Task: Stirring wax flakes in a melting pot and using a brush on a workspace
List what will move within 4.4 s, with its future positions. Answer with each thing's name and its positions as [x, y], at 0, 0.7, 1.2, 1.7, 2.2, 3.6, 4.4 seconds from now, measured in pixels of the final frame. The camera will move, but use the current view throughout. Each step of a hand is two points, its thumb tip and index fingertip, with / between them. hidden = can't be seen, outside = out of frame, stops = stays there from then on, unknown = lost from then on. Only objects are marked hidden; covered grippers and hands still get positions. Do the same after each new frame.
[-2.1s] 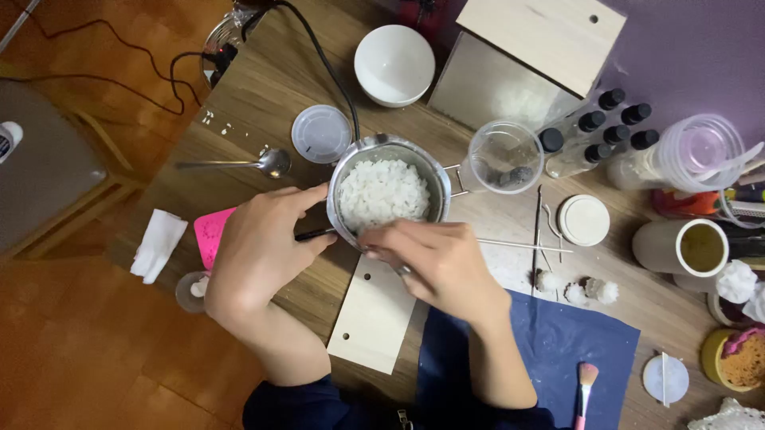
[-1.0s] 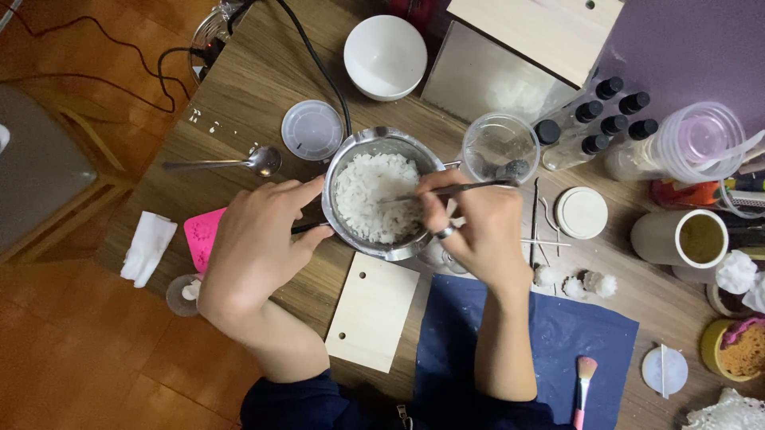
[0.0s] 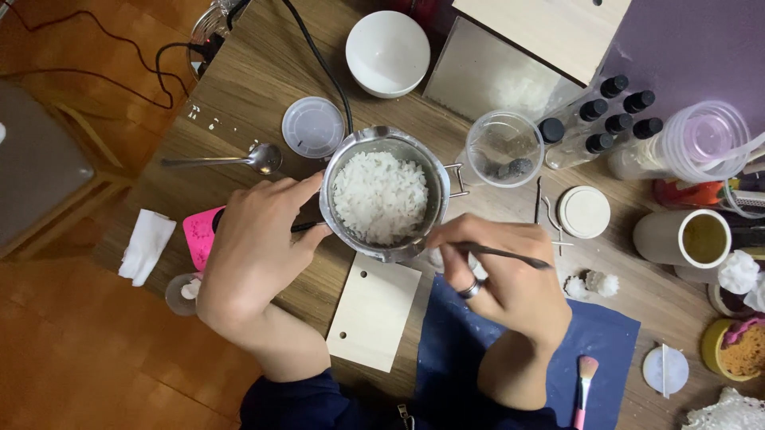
thin metal stirring tool: [476, 248] [460, 184] [450, 199] [420, 215] [464, 187] [458, 191] [410, 198]
right hand: [437, 245]/[431, 247] [430, 179]/[422, 176] [431, 199]/[433, 211] [394, 225]/[399, 235] [438, 180]/[431, 181] [447, 191]/[454, 208] [378, 220]/[381, 223]

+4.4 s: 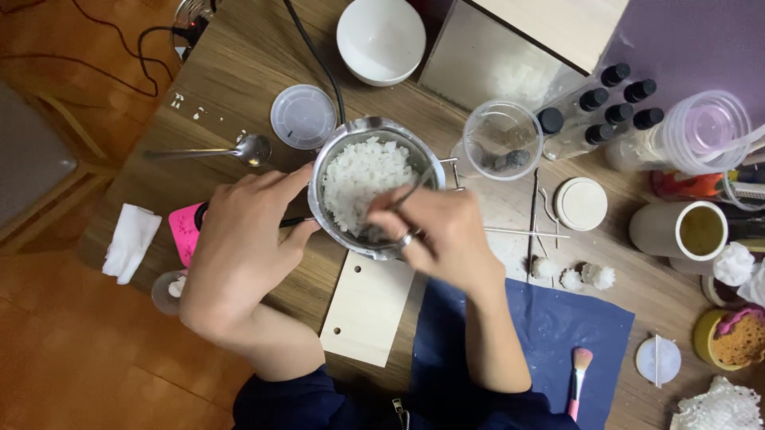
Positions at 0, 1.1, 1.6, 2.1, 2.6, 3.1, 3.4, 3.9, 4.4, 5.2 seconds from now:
thin metal stirring tool: [406, 193] [432, 254] [448, 280] [466, 215] [470, 194] [470, 194] [472, 194] [470, 192] [472, 186] [477, 210]
left hand: [308, 227]/[322, 171] [316, 231]/[320, 197] [320, 232]/[312, 216] [321, 184]/[292, 217] [317, 178]/[269, 204] [320, 177]/[270, 202] [321, 178]/[269, 203] [312, 183]/[282, 220] [319, 186]/[287, 222] [321, 186]/[304, 203]
right hand: [372, 218]/[376, 220] [405, 244]/[409, 246] [429, 268]/[410, 248] [454, 198]/[448, 204] [460, 179]/[441, 203] [462, 181]/[443, 206] [460, 180]/[444, 205] [453, 180]/[435, 199] [458, 179]/[436, 198] [465, 200]/[448, 214]

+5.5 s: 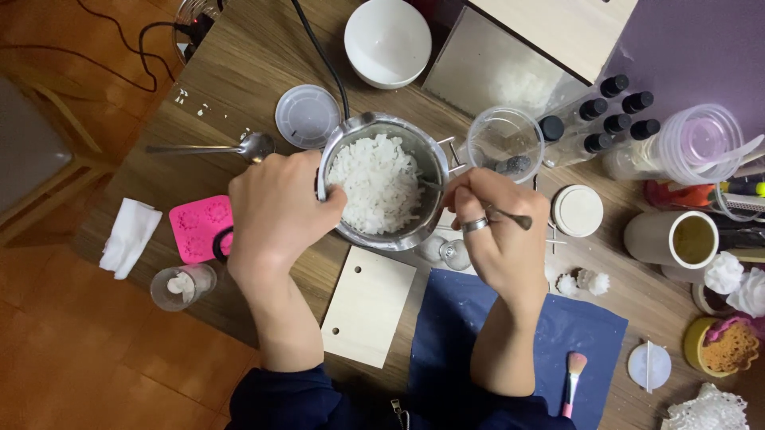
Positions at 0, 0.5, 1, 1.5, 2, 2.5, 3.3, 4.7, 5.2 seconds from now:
thin metal stirring tool: [477, 202] [476, 202] [476, 203] [476, 201] [475, 200] [488, 276] [485, 227] outside outside
steel melting pot with wax flakes: [382, 180] [382, 183] [380, 184] [379, 185] [379, 185] [382, 183] [385, 182] [339, 135] [348, 138]
left hand: [334, 193]/[312, 196] [330, 189]/[311, 196] [335, 184]/[316, 199] [330, 193]/[314, 200] [353, 193]/[321, 190] [330, 184]/[317, 162] [332, 181]/[321, 180] [348, 160]/[360, 125] unknown
right hand: [459, 186]/[447, 210] [460, 189]/[442, 210] [458, 189]/[443, 215] [455, 189]/[442, 215] [454, 188]/[442, 214] [439, 247]/[424, 250] [448, 210]/[438, 228] outside outside

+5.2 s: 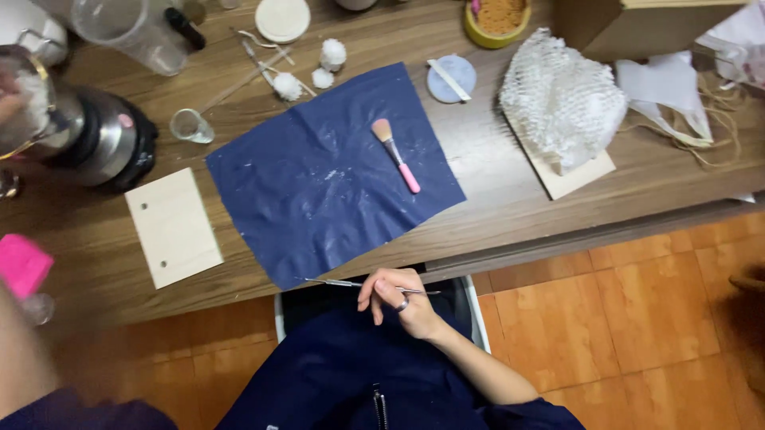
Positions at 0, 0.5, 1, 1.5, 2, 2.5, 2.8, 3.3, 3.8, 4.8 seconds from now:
thin metal stirring tool: [373, 287] [372, 255] [364, 213] [327, 183] [358, 161] [359, 141] [357, 146] [352, 150] [349, 150] [342, 153]
steel melting pot with wax flakes: [26, 121] [18, 113] [9, 104] [25, 106] [7, 107] [9, 108] outside [13, 109] [23, 109] [33, 109]
right hand: [376, 282]/[362, 300] [376, 266]/[364, 252] [379, 234]/[356, 220] [352, 201]/[318, 189] [358, 162]/[347, 159] [373, 140]/[355, 147] [369, 149]/[353, 151] [367, 150]/[351, 155] [356, 154]/[347, 154] [352, 167]/[343, 160]

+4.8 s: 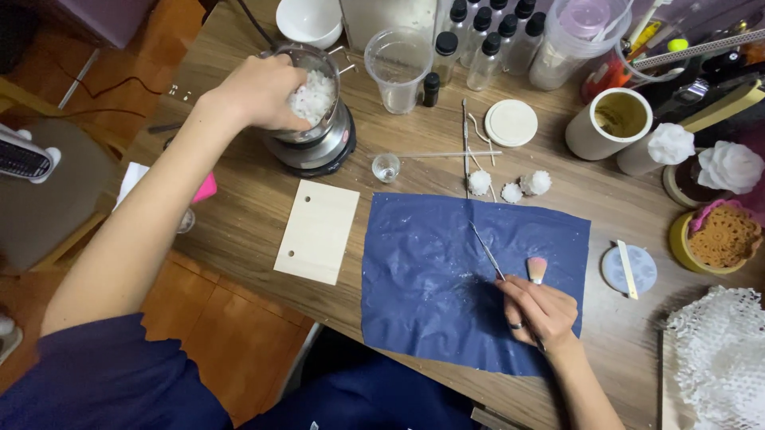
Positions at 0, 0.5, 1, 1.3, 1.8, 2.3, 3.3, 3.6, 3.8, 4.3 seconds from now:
thin metal stirring tool: [503, 279] [499, 282] [497, 280] [496, 280] [493, 281] [446, 277] [426, 253] stops
left hand: [310, 129]/[300, 87] [288, 94]/[301, 78] [292, 86]/[301, 84] [301, 113]/[311, 69] [303, 119]/[311, 82] [274, 93]/[294, 44] [262, 72]/[281, 48] [263, 73]/[268, 54] [268, 61]/[271, 66] [282, 68]/[270, 70]
right hand: [510, 304]/[499, 285] [506, 303]/[494, 288] [506, 294]/[491, 287] [508, 298]/[491, 285] [506, 297]/[489, 284] [467, 298]/[443, 282] [340, 176]/[357, 184] [341, 195]/[348, 190] [343, 207]/[347, 192] [339, 177]/[358, 181]

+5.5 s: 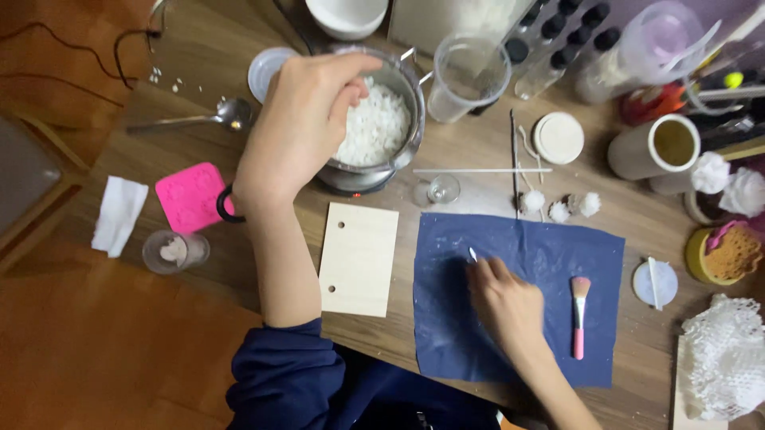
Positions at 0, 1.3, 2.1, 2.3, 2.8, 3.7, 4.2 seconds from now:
thin metal stirring tool: [484, 274] [689, 51] [476, 66] [419, 107] [409, 115] [438, 69] [395, 84]
left hand: [344, 92]/[382, 66] [334, 110]/[353, 55] [306, 87]/[345, 55] [324, 93]/[342, 103] [309, 91]/[344, 58] [338, 113]/[302, 44] [326, 131]/[292, 124]
right hand: [474, 271]/[475, 276] [611, 115]/[630, 56] [430, 72]/[416, 93] [366, 123]/[369, 134] [360, 124]/[358, 138] [391, 86]/[390, 94] [353, 105]/[369, 120]

